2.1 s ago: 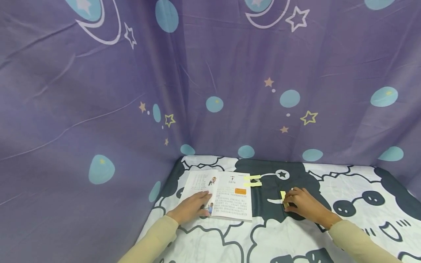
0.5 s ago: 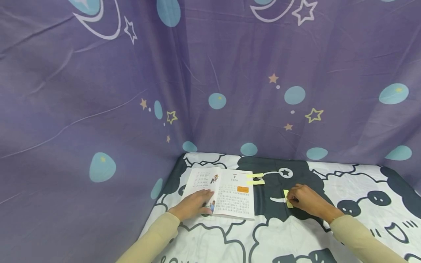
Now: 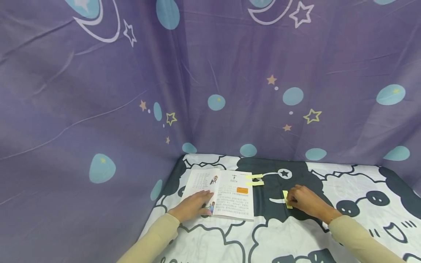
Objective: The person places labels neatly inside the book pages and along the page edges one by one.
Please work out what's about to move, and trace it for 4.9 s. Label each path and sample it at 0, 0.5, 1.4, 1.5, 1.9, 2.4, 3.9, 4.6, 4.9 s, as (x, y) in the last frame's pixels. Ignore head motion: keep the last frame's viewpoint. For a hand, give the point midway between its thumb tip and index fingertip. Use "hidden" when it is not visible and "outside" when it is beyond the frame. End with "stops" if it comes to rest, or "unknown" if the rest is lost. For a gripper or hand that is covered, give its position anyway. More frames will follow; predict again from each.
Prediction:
right hand: (284, 203) (282, 198) (281, 192) (282, 191) (281, 191) (282, 191) (283, 189) stops

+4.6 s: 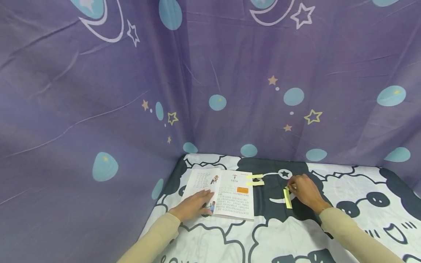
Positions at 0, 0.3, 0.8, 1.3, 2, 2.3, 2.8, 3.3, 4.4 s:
yellow sticky label: (287, 194) (287, 194) (284, 187) (281, 188) (270, 188) (264, 188) (256, 188) (251, 192) (248, 191)
right hand: (285, 187) (284, 187) (281, 186) (277, 189) (267, 189) (262, 190) (253, 189) (248, 191) (244, 194)

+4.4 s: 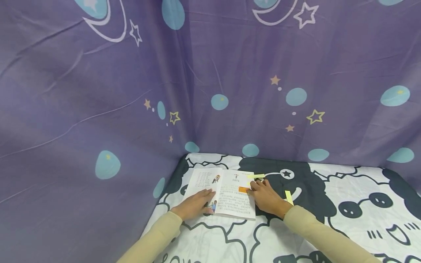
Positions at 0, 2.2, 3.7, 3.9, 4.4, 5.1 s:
right hand: (246, 194) (281, 204) (282, 198) (281, 196) stops

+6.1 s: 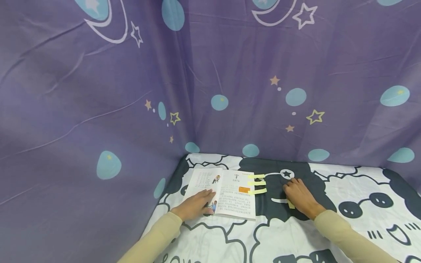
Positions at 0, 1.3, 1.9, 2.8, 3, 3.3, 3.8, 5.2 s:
yellow sticky label: hidden (289, 197) (289, 196) (283, 194) (281, 194) (277, 197) (271, 198) (252, 202)
right hand: (283, 192) (285, 190) (285, 189) (277, 195) (275, 196) (273, 197) (268, 199) (249, 202)

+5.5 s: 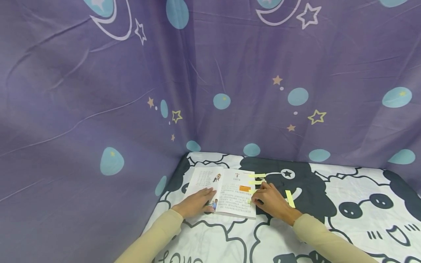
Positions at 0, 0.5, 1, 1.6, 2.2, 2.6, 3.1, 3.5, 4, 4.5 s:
right hand: (248, 202) (249, 203) (248, 205) (247, 204) (254, 205) (266, 203) (279, 200) (285, 204) stops

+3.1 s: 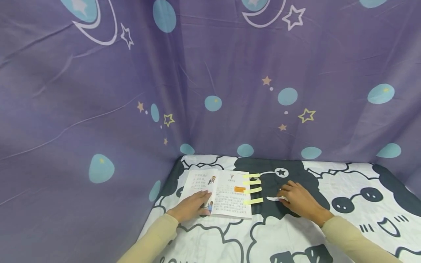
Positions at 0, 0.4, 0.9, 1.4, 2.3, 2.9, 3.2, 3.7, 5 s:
yellow sticky label: (253, 191) (253, 191) (253, 191) (253, 191) (244, 162) (189, 167) (183, 181) (180, 186) (180, 186)
yellow sticky label: (253, 202) (253, 202) (253, 202) (253, 202) (241, 169) (182, 177) (178, 191) (176, 195) (176, 195)
left hand: (205, 203) (205, 204) (209, 205) (221, 211) (213, 206) (211, 206) (207, 204) (209, 199) (209, 199)
right hand: (274, 199) (280, 203) (281, 204) (281, 205) (280, 204) (280, 204) (280, 202) (280, 200) (277, 193)

